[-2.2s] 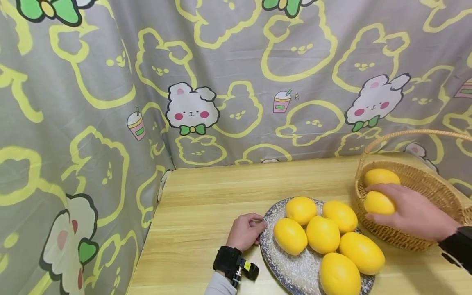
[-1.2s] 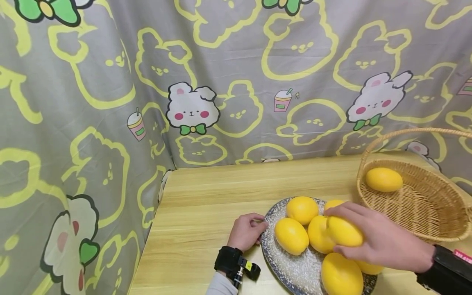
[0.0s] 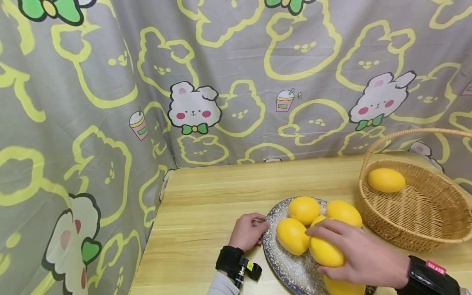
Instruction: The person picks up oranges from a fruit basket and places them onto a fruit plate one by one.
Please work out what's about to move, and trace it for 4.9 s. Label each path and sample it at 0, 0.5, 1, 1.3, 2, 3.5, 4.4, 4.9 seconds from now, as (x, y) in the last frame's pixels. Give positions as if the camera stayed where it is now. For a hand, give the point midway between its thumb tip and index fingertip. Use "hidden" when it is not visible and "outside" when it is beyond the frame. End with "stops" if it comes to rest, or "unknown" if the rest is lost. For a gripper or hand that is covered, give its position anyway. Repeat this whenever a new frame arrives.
yellow orange: (327, 250) (322, 252) (316, 254) (314, 255) (310, 259) (304, 262) stops
right hand: (317, 254) (312, 255) (307, 258) (304, 259) (299, 262) (298, 274) (296, 274) (295, 270)

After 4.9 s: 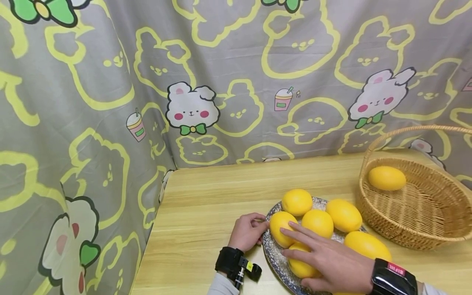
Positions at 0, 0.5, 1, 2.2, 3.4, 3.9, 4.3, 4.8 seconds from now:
right hand: (295, 271) (297, 269) (306, 264) (341, 232) (379, 189) (385, 185) (384, 179) (388, 175)

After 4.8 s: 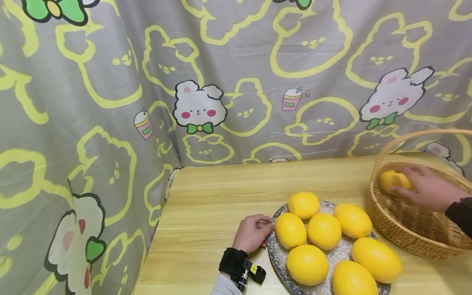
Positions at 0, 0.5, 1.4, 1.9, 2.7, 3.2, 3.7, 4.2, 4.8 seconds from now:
right hand: (401, 179) (406, 177) (399, 179) (397, 179) (397, 178) (395, 179) (394, 182) (393, 186) (402, 191)

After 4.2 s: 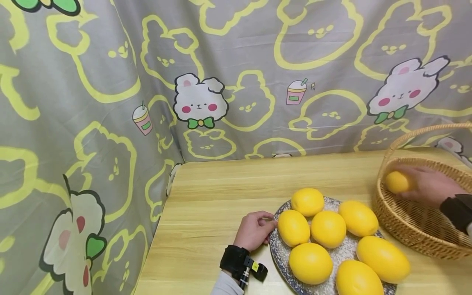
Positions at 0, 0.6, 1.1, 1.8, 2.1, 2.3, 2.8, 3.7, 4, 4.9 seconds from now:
yellow orange: (400, 183) (405, 189) (410, 196) (405, 198) (410, 201) (412, 202) (419, 200) (418, 199) (411, 204) (365, 234)
right hand: (401, 184) (410, 189) (412, 195) (401, 200) (405, 202) (408, 203) (412, 201) (408, 198) (400, 203) (356, 239)

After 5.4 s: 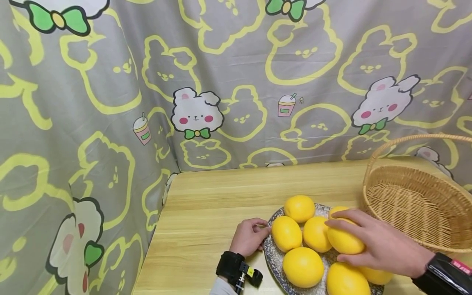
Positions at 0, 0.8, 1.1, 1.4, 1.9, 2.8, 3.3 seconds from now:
right hand: (337, 244) (336, 249) (337, 250) (339, 248) (340, 249) (344, 250) (345, 249)

